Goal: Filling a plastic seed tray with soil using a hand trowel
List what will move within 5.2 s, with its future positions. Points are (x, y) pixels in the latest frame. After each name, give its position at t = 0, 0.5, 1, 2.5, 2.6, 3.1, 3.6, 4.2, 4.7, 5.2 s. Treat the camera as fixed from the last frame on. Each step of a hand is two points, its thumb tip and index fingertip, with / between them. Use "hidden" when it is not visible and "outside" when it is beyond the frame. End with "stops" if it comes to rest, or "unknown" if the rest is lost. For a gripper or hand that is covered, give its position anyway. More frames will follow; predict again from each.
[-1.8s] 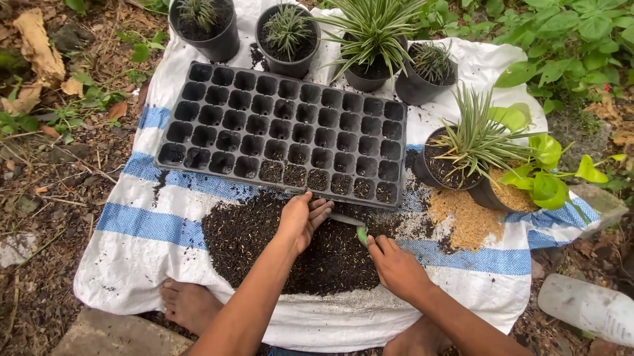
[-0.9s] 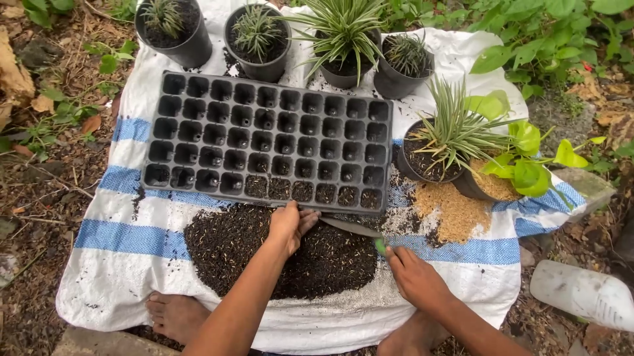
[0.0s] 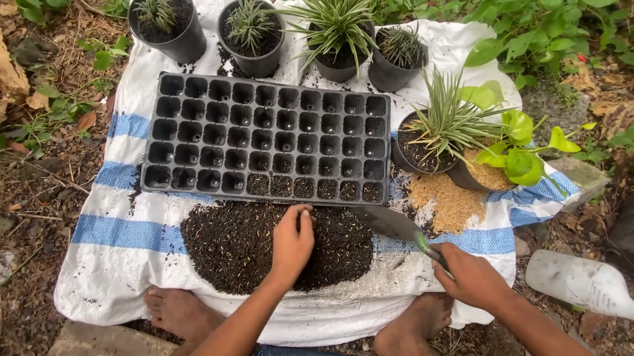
hand trowel with green handle: (410, 234) (425, 265) (415, 252) (398, 187) (394, 185) (401, 187) (383, 179) (407, 188) (411, 238) (386, 238)
left hand: (307, 217)/(311, 209) (315, 238)/(305, 241) (342, 254)/(335, 230) (343, 181)/(347, 166) (342, 181)/(346, 165) (339, 190)/(342, 167) (330, 198)/(329, 171) (340, 215)/(348, 189) (307, 224)/(311, 202) (334, 248)/(329, 225)
right hand: (437, 265)/(440, 259) (448, 292)/(447, 287) (440, 274)/(439, 263) (426, 195)/(426, 198) (423, 192)/(424, 193) (427, 191)/(430, 190) (403, 185)/(411, 189) (438, 199)/(444, 193) (442, 253)/(447, 243) (407, 256)/(409, 246)

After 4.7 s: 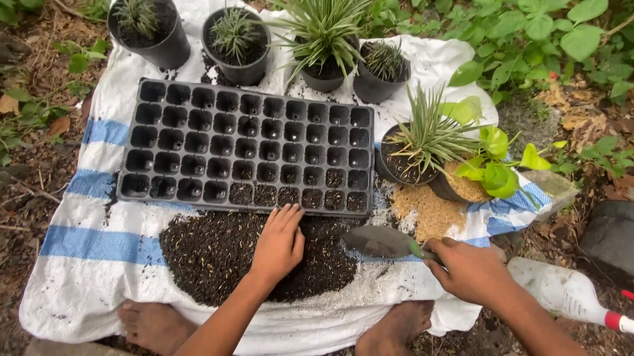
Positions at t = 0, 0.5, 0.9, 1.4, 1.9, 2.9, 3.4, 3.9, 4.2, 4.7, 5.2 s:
hand trowel with green handle: (401, 245) (375, 245) (381, 251) (393, 244) (418, 211) (398, 243) (368, 237) (375, 240) (379, 221) (368, 180) (385, 209)
left hand: (297, 232)/(301, 209) (324, 255)/(319, 232) (329, 252)/(329, 234) (339, 242)/(338, 218) (315, 232)/(315, 231) (281, 251)/(287, 231) (313, 263)/(314, 243) (312, 254)/(317, 240) (306, 239)/(309, 227) (299, 236)/(303, 231) (292, 245)/(292, 235)
right hand: (432, 261)/(436, 251) (396, 263)/(398, 253) (407, 266)/(406, 259) (424, 259)/(419, 254) (444, 228)/(442, 226) (427, 248)/(433, 241) (393, 245)/(399, 240) (404, 249)/(406, 243) (414, 230)/(414, 226) (389, 187)/(395, 188) (412, 213)/(423, 217)

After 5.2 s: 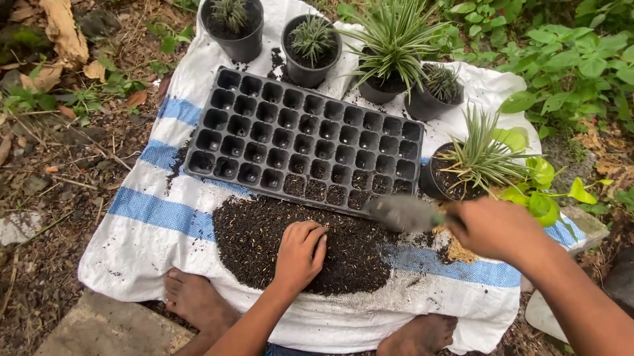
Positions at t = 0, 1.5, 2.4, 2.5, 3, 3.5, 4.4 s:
hand trowel with green handle: (421, 216) (389, 200) (405, 237) (399, 241) (376, 241) (377, 244) (377, 182)
left hand: (324, 238)/(325, 229) (308, 219)/(308, 210) (310, 243)/(305, 222) (312, 244)/(308, 223) (318, 244)/(317, 223) (317, 245)/(323, 222) (292, 215)/(297, 205)
right hand: (449, 222)/(459, 228) (411, 218)/(412, 213) (430, 247)/(435, 246) (425, 251)/(431, 249) (402, 251)/(402, 248) (403, 254)/(400, 248) (397, 190)/(403, 194)

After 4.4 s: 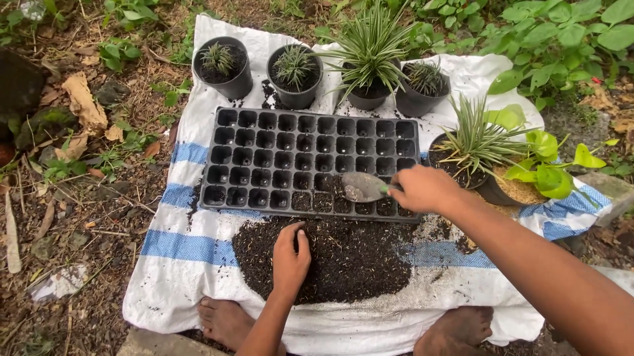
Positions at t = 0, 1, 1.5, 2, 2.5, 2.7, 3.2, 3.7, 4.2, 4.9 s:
hand trowel with green handle: (374, 188) (389, 229) (373, 242) (378, 247) (370, 227) (363, 205) (341, 176) (388, 237) (370, 254) (366, 254)
left hand: (299, 231)/(304, 222) (317, 254)/(310, 236) (320, 249)/(318, 232) (325, 250)/(325, 232) (299, 238)/(291, 215) (290, 244)/(286, 226) (295, 254)/(294, 239) (311, 265)/(305, 244) (310, 263)/(306, 243) (314, 256)/(312, 236)
right hand: (394, 192)/(402, 195) (411, 241)/(420, 236) (399, 253)/(401, 246) (406, 256)/(401, 251) (396, 235)/(394, 229) (385, 212)/(386, 213) (367, 187)/(371, 188) (411, 239)/(422, 238) (390, 256)/(404, 262) (391, 263)/(390, 258)

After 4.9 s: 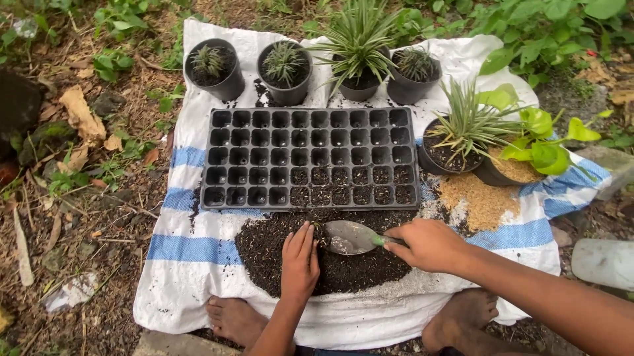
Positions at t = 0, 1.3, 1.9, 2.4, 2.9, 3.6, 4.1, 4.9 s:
hand trowel with green handle: (367, 238) (306, 171) (359, 210) (345, 217) (345, 216) (308, 185) (371, 239) (354, 241)
left hand: (315, 245)/(312, 225) (278, 237)/(278, 243) (302, 263)/(288, 243) (311, 249)/(293, 229) (300, 236)/(289, 217) (268, 256)/(265, 250) (299, 264)/(283, 244) (308, 253)/(299, 235)
right hand: (392, 245)/(390, 240) (325, 167)/(335, 176) (384, 211)/(401, 214) (366, 222)/(373, 218) (368, 221)/(370, 213) (332, 189)/(339, 194) (396, 237)/(400, 236) (378, 245)/(380, 242)

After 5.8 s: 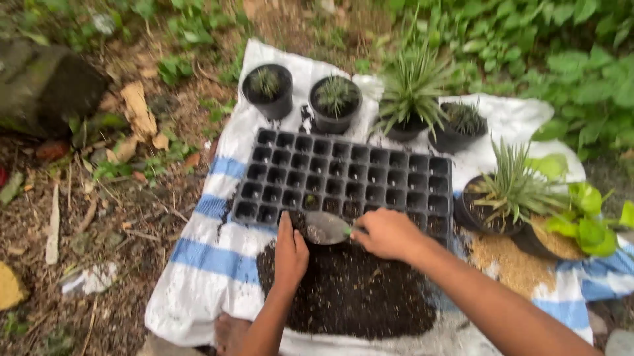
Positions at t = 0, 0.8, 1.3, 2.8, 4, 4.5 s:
hand trowel with green handle: (338, 229) (332, 211) (359, 255) (364, 221) (354, 243) (321, 205)
left hand: (295, 233)/(286, 212) (286, 250)/(280, 232) (319, 277)/(309, 259) (304, 262)/(297, 242) (307, 253)/(299, 233) (295, 223)/(285, 212)
right hand: (357, 238)/(361, 233) (364, 223)/(361, 213) (383, 267)/(386, 256) (387, 234)/(391, 221) (378, 252)/(378, 248) (346, 218)/(340, 206)

